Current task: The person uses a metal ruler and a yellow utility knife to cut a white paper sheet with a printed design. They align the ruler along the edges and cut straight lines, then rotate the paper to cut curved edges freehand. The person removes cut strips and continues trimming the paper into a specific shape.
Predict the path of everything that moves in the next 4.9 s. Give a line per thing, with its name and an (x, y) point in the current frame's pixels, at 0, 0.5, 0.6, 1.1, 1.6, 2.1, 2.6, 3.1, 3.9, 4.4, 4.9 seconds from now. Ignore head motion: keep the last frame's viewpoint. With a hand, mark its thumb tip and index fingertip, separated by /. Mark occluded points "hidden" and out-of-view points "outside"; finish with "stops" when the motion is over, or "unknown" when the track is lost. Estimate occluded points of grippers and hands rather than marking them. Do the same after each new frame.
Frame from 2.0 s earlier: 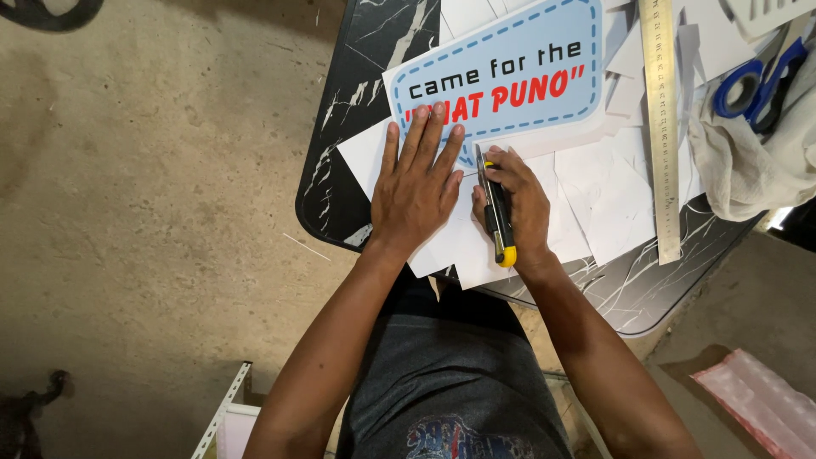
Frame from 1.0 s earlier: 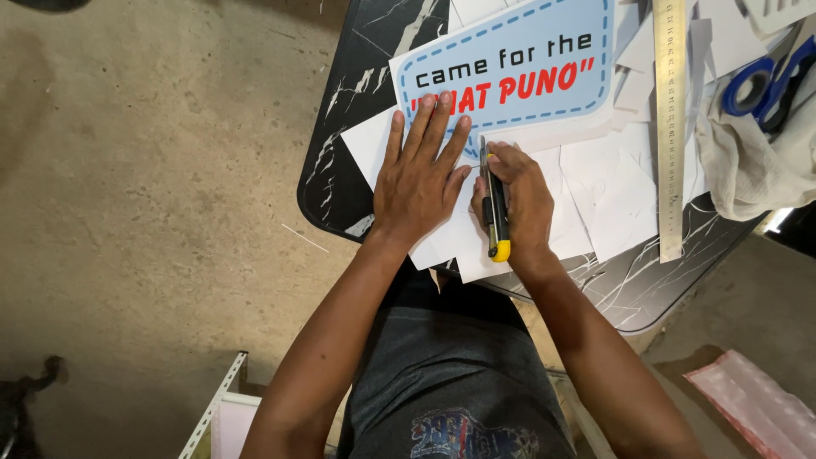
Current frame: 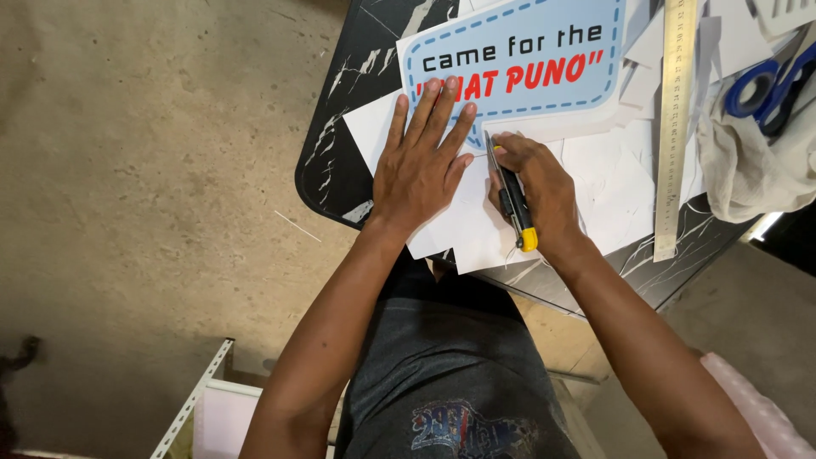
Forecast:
yellow and black utility knife: (513, 196) (518, 200) (517, 200) (523, 202) (526, 208) (534, 217) (505, 195) (501, 191) (495, 191) (505, 202) (524, 212)
right hand: (495, 174)/(502, 144) (497, 178)/(504, 158) (496, 180)/(502, 157) (502, 186)/(500, 148) (510, 195)/(505, 174) (513, 208)/(509, 185) (485, 169)/(506, 148) (480, 163)/(500, 146) (482, 166)/(492, 147) (490, 177)/(496, 156) (511, 197)/(505, 170)

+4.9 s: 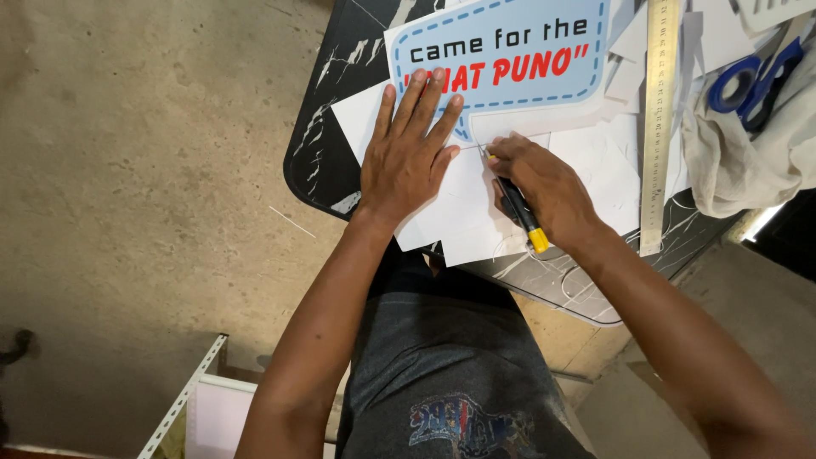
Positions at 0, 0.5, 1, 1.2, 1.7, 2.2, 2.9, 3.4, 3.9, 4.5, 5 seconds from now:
blue speech-bubble printed sign: (497, 50) (501, 49) (502, 49) (502, 49) (528, 44) (529, 35) (473, 60) (434, 120) (431, 142) (428, 125) (428, 114)
yellow and black utility knife: (516, 204) (606, 193) (630, 117) (692, 101) (703, 161) (651, 219) (654, 222) (570, 182) (583, 188) (578, 176) (555, 152)
white paper offcut strip: (535, 122) (535, 122) (547, 125) (591, 122) outside outside outside outside hidden hidden hidden
left hand: (458, 150)/(462, 94) (458, 150)/(461, 91) (463, 152)/(465, 99) (462, 153)/(463, 100) (467, 110)/(457, 8) (459, 49)/(458, 36) (465, 144)/(459, 98) (458, 177)/(446, 152) (458, 200)/(445, 186) (485, 202)/(488, 124) (481, 200)/(493, 121)
right hand: (503, 189)/(496, 162) (600, 167)/(621, 122) (596, 119)/(608, 134) (643, 107)/(646, 113) (670, 146)/(660, 149) (615, 205)/(616, 196) (630, 192)/(655, 162) (551, 161)/(572, 133) (554, 160)/(589, 143) (552, 154)/(581, 126) (525, 129)/(549, 101)

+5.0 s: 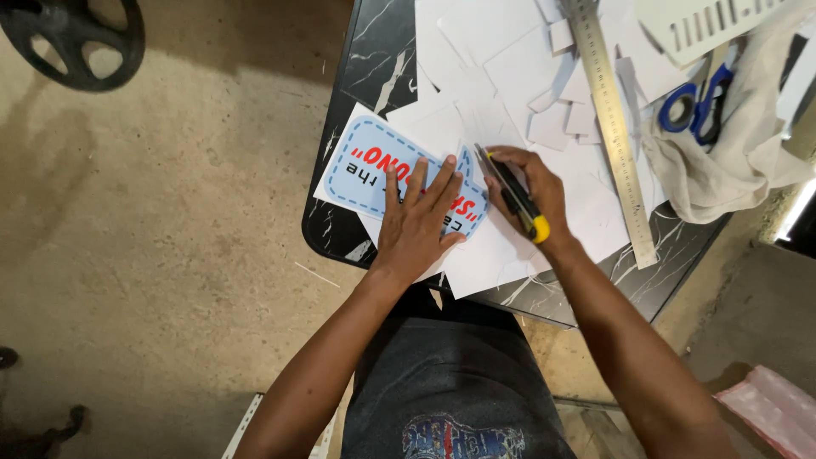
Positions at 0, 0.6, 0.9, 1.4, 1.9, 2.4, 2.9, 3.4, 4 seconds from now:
yellow and black utility knife: (514, 195) (512, 181) (512, 182) (512, 180) (512, 178) (512, 178) (511, 181) (507, 188) (502, 195)
right hand: (485, 179)/(500, 155) (481, 170)/(490, 147) (481, 172)/(489, 148) (479, 170)/(488, 146) (482, 169)/(486, 145) (487, 173)/(480, 145) (487, 178)/(484, 152) (482, 181)/(486, 159) (478, 184)/(487, 160)

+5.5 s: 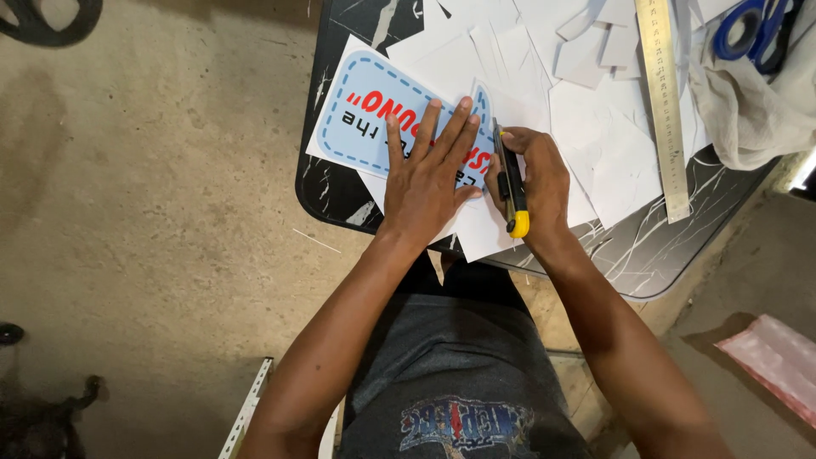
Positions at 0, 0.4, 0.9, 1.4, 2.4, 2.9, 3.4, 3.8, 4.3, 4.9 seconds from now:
yellow and black utility knife: (510, 181) (506, 188) (549, 180) (544, 126) (545, 128) (541, 127) (539, 129) (534, 135) (529, 147) (515, 163)
right hand: (494, 155)/(512, 141) (492, 163)/(507, 148) (523, 151)/(544, 135) (507, 115)/(522, 84) (505, 117)/(516, 87) (503, 118)/(511, 88) (511, 126)/(504, 89) (506, 130)/(509, 100) (501, 134)/(511, 111) (495, 142)/(507, 117)

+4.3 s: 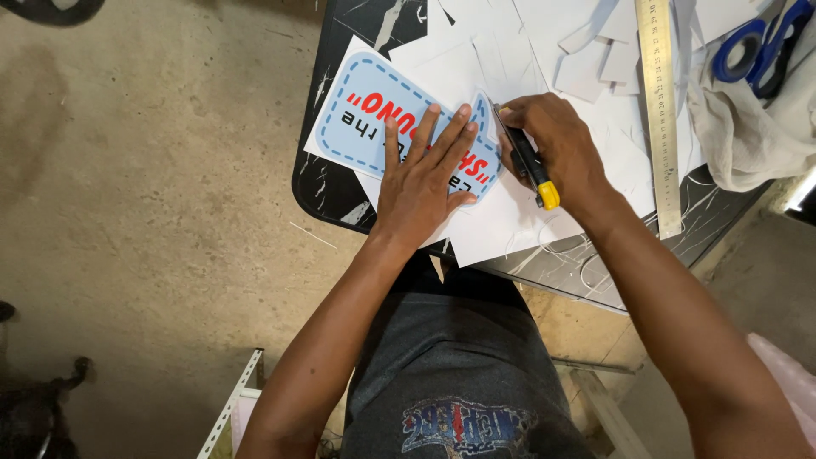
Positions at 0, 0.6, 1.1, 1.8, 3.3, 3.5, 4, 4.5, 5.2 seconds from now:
blue speech-bubble printed sign: (408, 126) (408, 127) (406, 129) (404, 130) (421, 73) (419, 75) (420, 74) (419, 75) (404, 90)
yellow and black utility knife: (527, 158) (512, 173) (501, 190) (500, 194) (553, 157) (551, 155) (552, 157) (550, 163) (542, 183)
left hand: (475, 203)/(475, 124) (473, 205)/(473, 126) (469, 205)/(469, 127) (465, 205)/(466, 125) (459, 191)/(472, 135) (457, 192)/(471, 134) (453, 186)/(482, 126) (455, 186)/(483, 127) (474, 186)/(479, 121)
right hand: (500, 143)/(511, 122) (494, 152)/(506, 127) (488, 164)/(501, 144) (483, 170)/(500, 155) (523, 159)/(513, 120) (523, 159)/(509, 121) (530, 160)/(506, 126) (529, 163)/(508, 131) (512, 160)/(529, 137)

